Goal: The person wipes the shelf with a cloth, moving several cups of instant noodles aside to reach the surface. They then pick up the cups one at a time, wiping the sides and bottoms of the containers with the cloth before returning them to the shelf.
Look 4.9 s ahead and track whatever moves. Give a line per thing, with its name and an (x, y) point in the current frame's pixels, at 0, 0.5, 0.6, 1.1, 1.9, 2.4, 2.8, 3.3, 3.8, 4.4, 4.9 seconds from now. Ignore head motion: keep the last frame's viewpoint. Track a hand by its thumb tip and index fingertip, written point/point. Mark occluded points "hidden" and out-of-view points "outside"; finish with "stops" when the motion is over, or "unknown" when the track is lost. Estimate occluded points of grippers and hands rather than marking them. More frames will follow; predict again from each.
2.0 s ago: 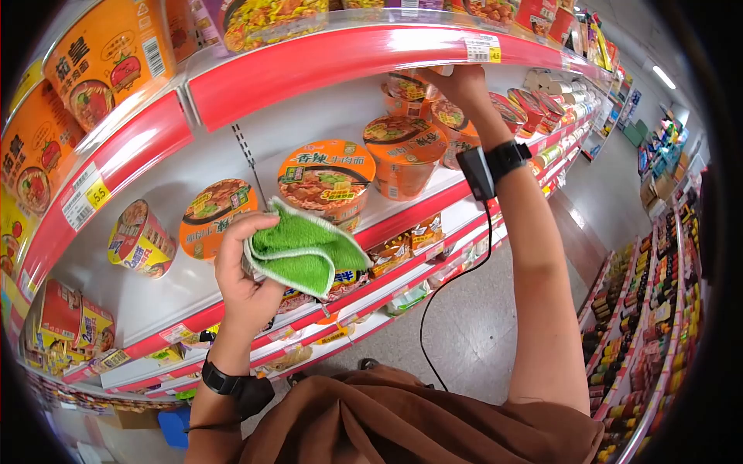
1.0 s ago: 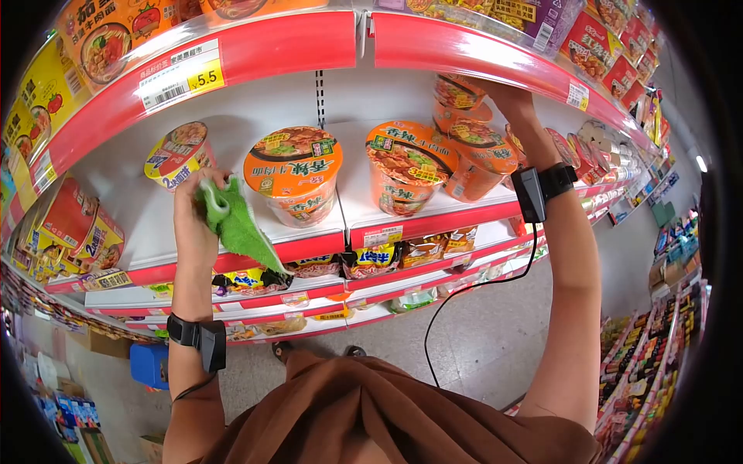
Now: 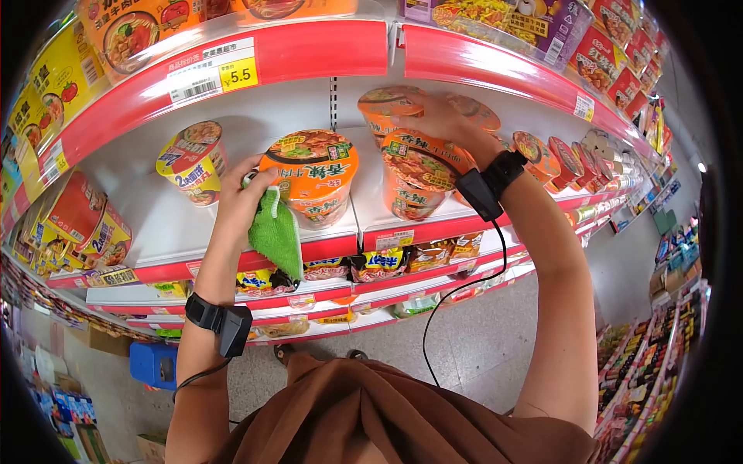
green cleaning cloth: (275, 233) (283, 232) (285, 233) (284, 233) (284, 233) (281, 237) (244, 249) (216, 213) (218, 214) (215, 211) (248, 151)
red and yellow instant noodle cup: (194, 162) (194, 162) (194, 162) (194, 162) (194, 162) (194, 162) (194, 162) (194, 162) (196, 162) (166, 186) (133, 225)
left hand: (275, 169)/(274, 159) (281, 165)/(279, 157) (281, 163)/(279, 157) (280, 164)/(279, 159) (279, 163)/(280, 158) (229, 185)/(247, 182) (214, 214)/(231, 201) (133, 201)/(132, 182) (182, 185)/(153, 150) (149, 213)/(128, 171) (111, 262)/(93, 206)
right hand: (394, 121)/(397, 95) (449, 114)/(456, 105) (450, 122)/(452, 111) (471, 117)/(480, 109) (493, 138)/(498, 133) (370, 240)/(358, 202) (266, 262)/(228, 235) (219, 240)/(213, 217) (216, 240)/(216, 220) (210, 244)/(210, 217) (220, 180)/(248, 146)

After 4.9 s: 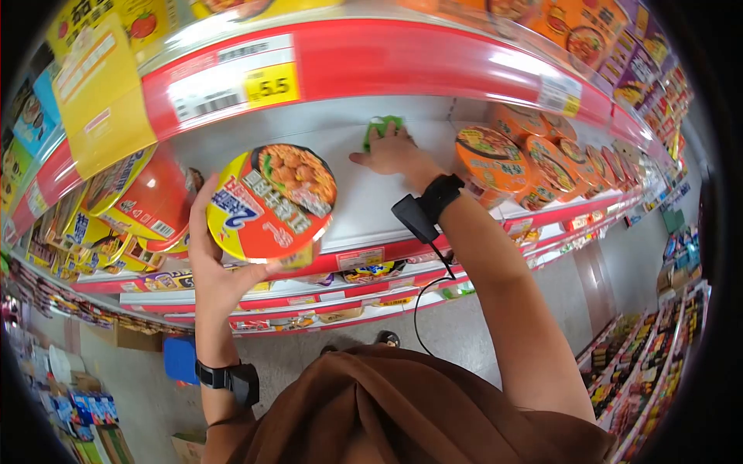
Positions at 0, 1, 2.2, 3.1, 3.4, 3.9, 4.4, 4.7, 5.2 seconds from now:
green cleaning cloth: (383, 131) (288, 160) (249, 56) (287, 94) (269, 119) (366, 83) (299, 126) (244, 153) (299, 171)
red and yellow instant noodle cup: (273, 206) (232, 274) (214, 309) (208, 313) (204, 316) (210, 313) (195, 325) stops
left hand: (282, 260)/(215, 178) (233, 343)/(172, 246) (217, 369)/(166, 305) (216, 371)/(159, 307) (213, 370)/(158, 308) (220, 373)/(161, 298) (203, 382)/(150, 312) (208, 381)/(153, 310) (210, 379)/(153, 310)
right hand: (352, 158)/(376, 125) (286, 192)/(271, 167) (239, 90)/(213, 92) (264, 137)/(246, 117) (248, 154)/(235, 138) (350, 118)/(352, 83) (273, 152)/(285, 127) (215, 186)/(205, 170) (309, 205)/(293, 190)

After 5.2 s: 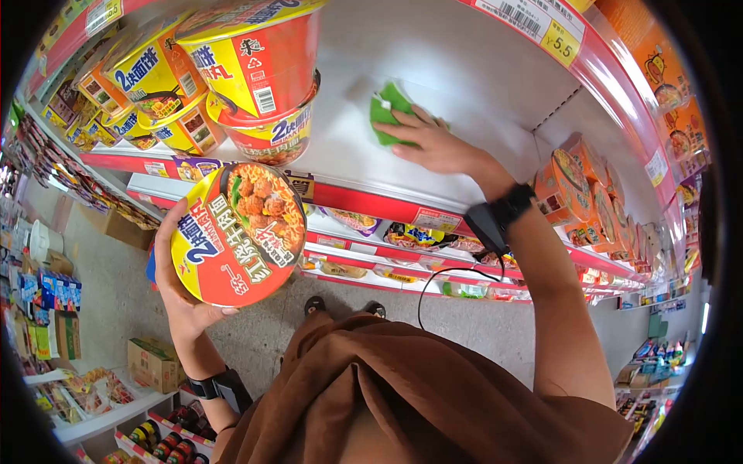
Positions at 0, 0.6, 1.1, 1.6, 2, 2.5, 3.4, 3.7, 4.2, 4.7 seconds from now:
green cleaning cloth: (395, 114) (345, 155) (451, 197) (375, 167) (501, 216) (400, 192) (537, 269) (527, 254) (398, 214) (527, 233)
red and yellow instant noodle cup: (238, 234) (256, 222) (265, 218) (304, 203) (409, 144) (438, 110) (455, 138) stops
left hand: (238, 311)/(180, 203) (254, 299)/(193, 187) (265, 294)/(201, 180) (303, 291)/(236, 140) (425, 206)/(378, 87) (462, 139)/(424, 69) (480, 182)/(430, 96) (408, 203)/(386, 134) (310, 201)/(317, 187) (252, 202)/(260, 192)
right hand: (393, 151)/(378, 129) (338, 176)/(323, 182) (470, 206)/(453, 189) (370, 184)/(348, 173) (523, 227)/(509, 217) (411, 230)/(403, 205) (542, 278)/(548, 260) (521, 256)/(534, 246) (400, 236)/(403, 223) (522, 232)/(533, 229)

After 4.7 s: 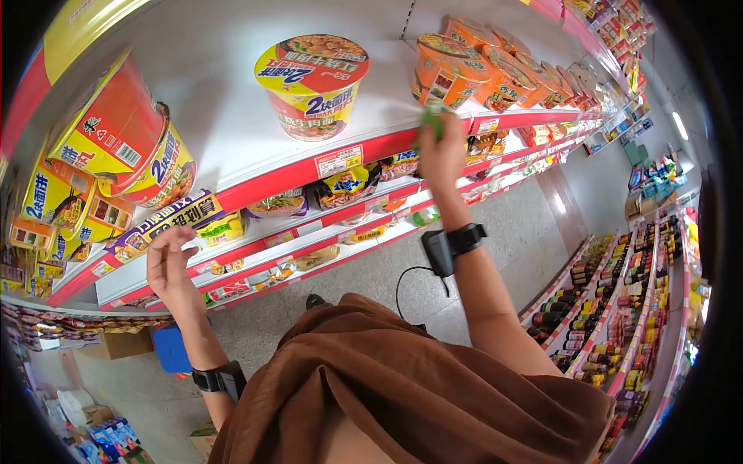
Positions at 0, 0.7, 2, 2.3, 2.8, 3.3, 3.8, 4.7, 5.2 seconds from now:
green cleaning cloth: (433, 122) (455, 132) (198, 229) (103, 278) (120, 276) (306, 181) (194, 231) (58, 306) (50, 307)
left hand: (174, 239)/(176, 228) (154, 237)/(158, 217) (87, 287)/(88, 280) (89, 289)/(89, 282) (103, 327)/(104, 319) (116, 328)/(120, 319) (120, 327)/(123, 320) (81, 358)/(83, 353) (84, 357)/(87, 353)
right hand: (427, 124)/(437, 115) (455, 128)/(467, 123) (196, 223)/(199, 211) (112, 281)/(103, 274) (123, 275)/(117, 267) (307, 175)/(317, 163) (198, 230)/(194, 216) (65, 308)/(58, 304) (55, 312)/(53, 308)

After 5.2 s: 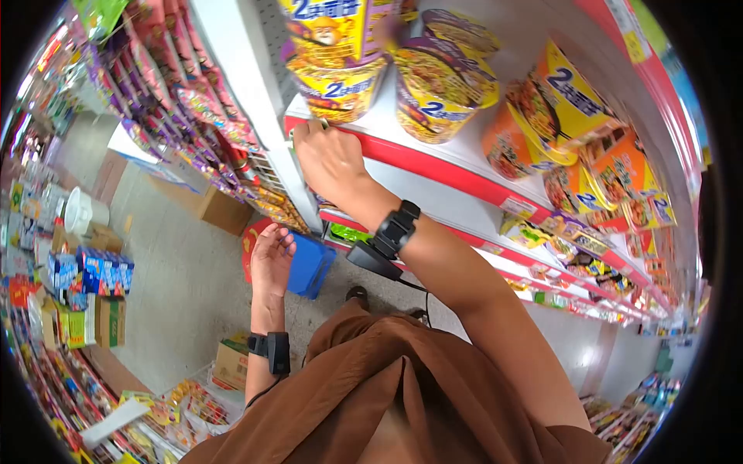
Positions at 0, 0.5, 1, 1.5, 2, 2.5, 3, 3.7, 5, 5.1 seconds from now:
green cleaning cloth: (304, 131) (528, 223) (547, 237) (589, 253) (587, 255) (615, 275) (656, 286) (644, 255) (642, 280) (643, 282)
red and yellow instant noodle cup: (645, 237) (645, 237) (645, 237) (645, 237) (645, 237) (645, 237) (645, 237) (647, 234) (659, 232) (658, 231)
left hand: (269, 231)/(275, 226) (331, 201)/(340, 200) unknown
right hand: (314, 146)/(313, 138) (529, 223)/(541, 218) (550, 234)/(559, 233) (594, 249)/(601, 248) (589, 252)/(596, 249) (616, 273)/(623, 273) (659, 284)/(663, 283) (653, 244)/(652, 236) (655, 260)/(652, 253) (655, 263)/(653, 255)

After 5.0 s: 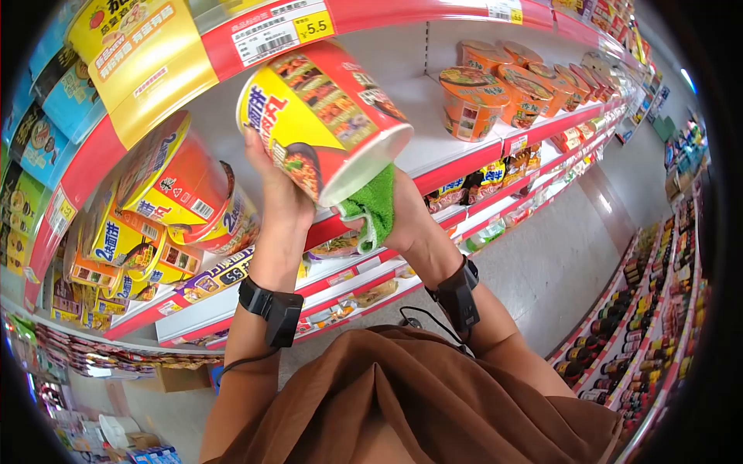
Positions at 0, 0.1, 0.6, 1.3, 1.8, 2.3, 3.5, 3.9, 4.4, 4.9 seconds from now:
green cleaning cloth: (371, 209) (372, 211) (398, 138) (348, 196) (372, 161) (356, 190) (437, 184) (387, 189) (378, 172) (383, 215)
red and yellow instant noodle cup: (322, 122) (321, 124) (307, 131) (297, 150) (305, 148) (314, 150) (322, 163) (328, 165) (330, 168) (343, 128)
left hand: (238, 126)/(282, 98) (238, 127)/(280, 99) (245, 136)/(295, 109) (235, 160)/(278, 134) (239, 156)/(282, 135) (250, 157)/(295, 136) (248, 173)/(319, 145) (262, 167)/(320, 148) (276, 169)/(323, 152) (314, 127)/(285, 128)
right hand: (372, 151)/(338, 160) (372, 157)/(339, 162) (393, 138)/(403, 115) (348, 199)/(350, 180) (371, 160)/(377, 144) (351, 188)/(355, 168) (432, 182)/(442, 168) (387, 193)/(388, 175) (372, 179)/(375, 160) (372, 213)/(378, 195)

